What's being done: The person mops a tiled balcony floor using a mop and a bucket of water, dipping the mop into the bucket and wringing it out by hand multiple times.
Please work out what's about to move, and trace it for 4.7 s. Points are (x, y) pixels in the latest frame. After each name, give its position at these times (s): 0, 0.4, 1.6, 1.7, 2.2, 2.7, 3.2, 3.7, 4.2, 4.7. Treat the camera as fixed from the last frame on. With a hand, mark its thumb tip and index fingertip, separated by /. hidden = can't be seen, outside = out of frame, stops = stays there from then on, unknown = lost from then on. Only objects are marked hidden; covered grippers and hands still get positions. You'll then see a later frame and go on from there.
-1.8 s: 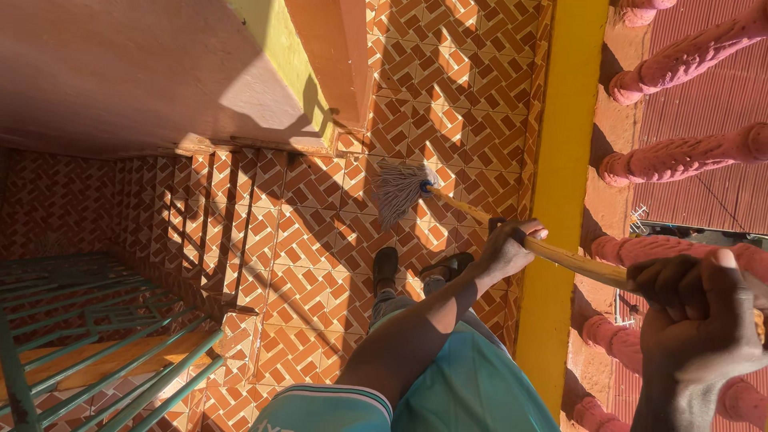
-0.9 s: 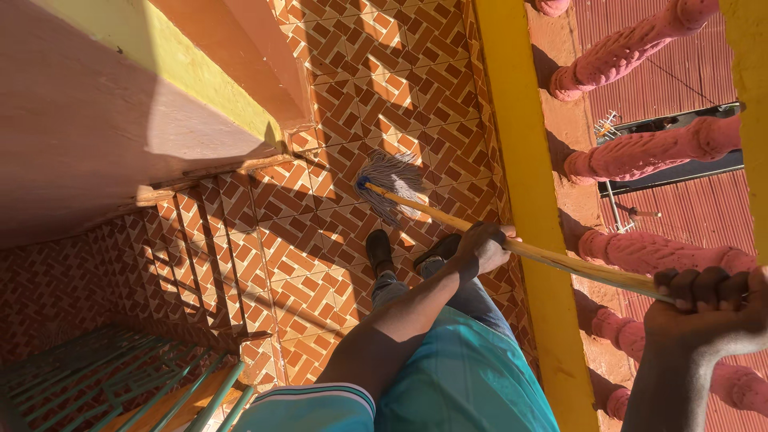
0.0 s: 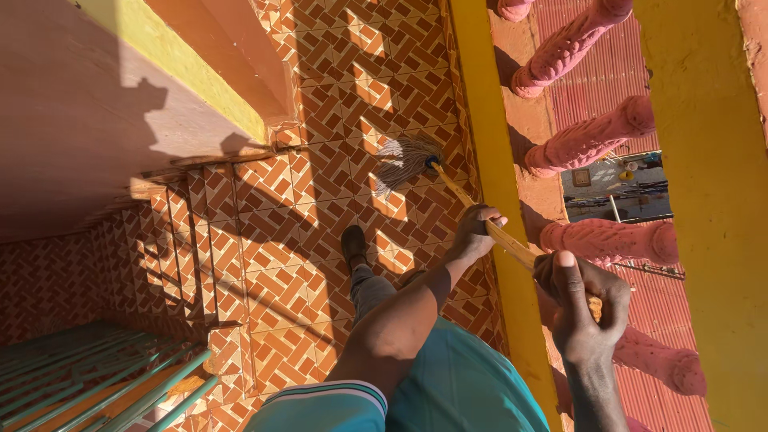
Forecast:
string mop with wooden handle: (464, 199) (497, 266) (230, 300) (236, 309) (277, 293) (285, 309) (259, 356) (364, 371) (483, 375) (425, 428)
left hand: (506, 216)/(490, 224) (542, 290)/(545, 289) (311, 276)/(309, 275) (322, 282)/(318, 279) (371, 277)/(376, 268) (361, 312)/(361, 308) (331, 325)/(330, 322) (412, 333)/(413, 327) (513, 361)/(510, 360) outside/(490, 428)
right hand: (568, 251)/(564, 295) (759, 317)/(742, 357) (332, 259)/(340, 299) (323, 259)/(331, 300) (254, 322)/(276, 385) (468, 330)/(466, 364) (382, 343)/(393, 375) outside outside outside

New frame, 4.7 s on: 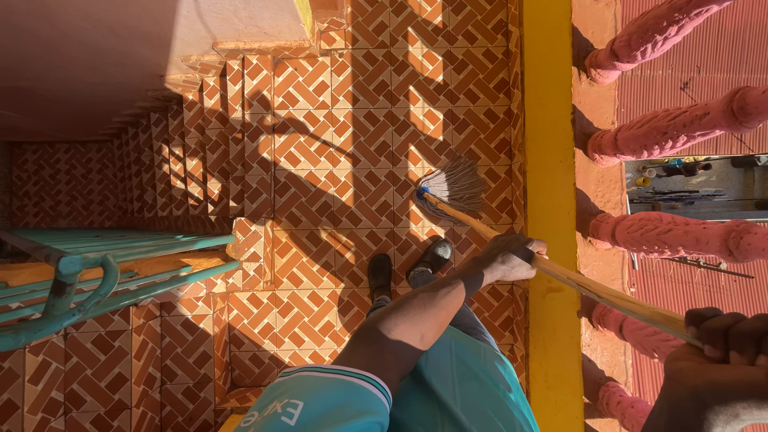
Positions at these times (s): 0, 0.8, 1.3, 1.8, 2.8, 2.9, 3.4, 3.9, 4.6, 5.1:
string mop with wooden handle: (482, 229) (346, 274) (477, 255) (516, 289) (418, 286) (437, 279) (535, 261) (540, 316) (590, 251) (529, 288)
left hand: (533, 264)/(538, 258) (410, 261)/(404, 265) (524, 263)/(520, 265) (573, 320)/(567, 312) (467, 279)/(464, 279) (488, 273)/(480, 277) (552, 281)/(546, 280) (567, 322)/(563, 321) (573, 282)/(571, 274) (577, 308)/(562, 306)
right hand: outside/(740, 361) (513, 275)/(518, 322) (586, 339)/(574, 389) outside (633, 313)/(633, 362) (664, 330)/(663, 385) (643, 359)/(617, 393) outside/(724, 408) (741, 383)/(694, 401) outside

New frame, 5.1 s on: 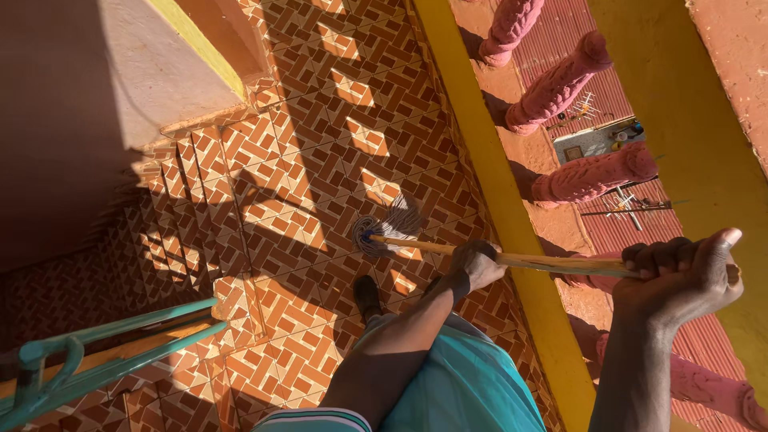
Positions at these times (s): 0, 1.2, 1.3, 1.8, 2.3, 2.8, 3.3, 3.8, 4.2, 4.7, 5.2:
string mop with wooden handle: (444, 250) (225, 332) (204, 337) (198, 319) (236, 272) (191, 343) (189, 397) (168, 356) (142, 357) (150, 428) outside
left hand: (506, 259)/(494, 261) (294, 266)/(293, 272) (278, 265)/(277, 272) (266, 248)/(259, 251) (277, 222)/(276, 224) (239, 260)/(234, 262) (226, 307)/(220, 307) (205, 266)/(204, 268) (190, 261)/(187, 264) (202, 328)/(196, 334) (180, 394)/(198, 391)
right hand: (731, 237)/(687, 275) (207, 219)/(249, 254) (162, 259)/(212, 285) (106, 219)/(176, 222) (185, 127)/(234, 136) (72, 249)/(143, 234) (50, 285)/(108, 269) outside outside outside/(53, 350) outside

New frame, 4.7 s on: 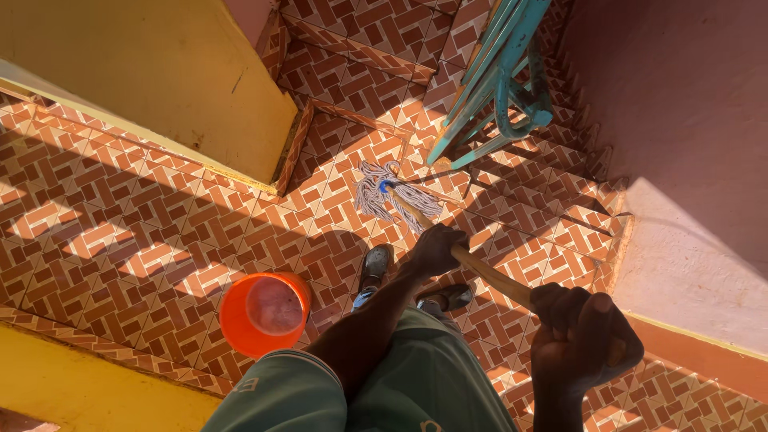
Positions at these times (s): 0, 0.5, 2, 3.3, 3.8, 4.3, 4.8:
string mop with wooden handle: (422, 221) (376, 203) (311, 187) (310, 166) (297, 172) (297, 221) (287, 201)
left hand: (462, 259)/(461, 252) (424, 217)/(415, 229) (371, 188)/(368, 196) (373, 181)/(365, 188) (355, 181)/(348, 192) (364, 208)/(364, 218) (351, 186)/(351, 202)
right hand: (602, 299)/(576, 344) (465, 274)/(460, 304) (418, 194)/(426, 230) (367, 215)/(377, 241) (347, 227)/(350, 247) (438, 196)/(449, 235) (296, 237)/(309, 253)

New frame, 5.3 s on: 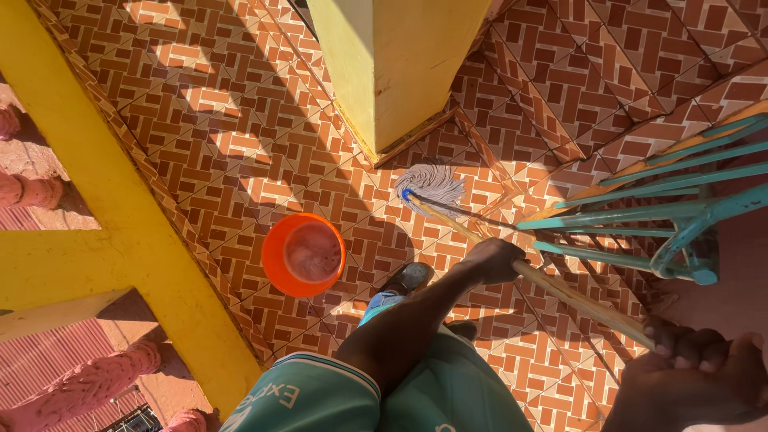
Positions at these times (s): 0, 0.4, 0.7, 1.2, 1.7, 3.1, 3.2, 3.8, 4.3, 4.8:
string mop with wooden handle: (470, 235) (448, 243) (508, 262) (544, 322) (529, 363) outside outside outside outside outside
left hand: (519, 269)/(523, 263) (491, 263)/(495, 260) (550, 276)/(538, 280) (586, 324)/(584, 317) (575, 355)/(567, 351) outside outside outside outside outside
right hand: (738, 349)/(706, 369) (690, 300)/(684, 343) (754, 335)/(741, 394) outside outside outside outside outside outside outside

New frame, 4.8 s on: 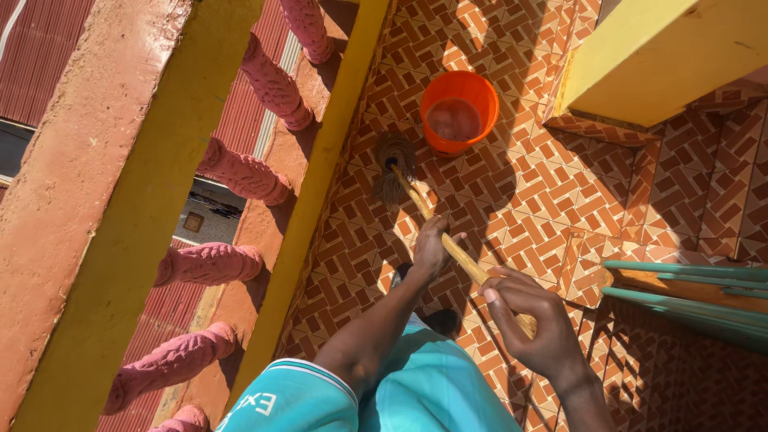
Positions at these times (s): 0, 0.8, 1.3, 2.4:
string mop with wooden handle: (424, 210) (415, 255) (376, 219) (422, 130)
left hand: (466, 237)/(447, 238) (465, 274)/(459, 274) (410, 230)/(403, 241) (454, 136)/(456, 139)
right hand: (491, 292)/(489, 307) (629, 293)/(613, 335) (443, 294)/(441, 320) (724, 158)/(718, 148)

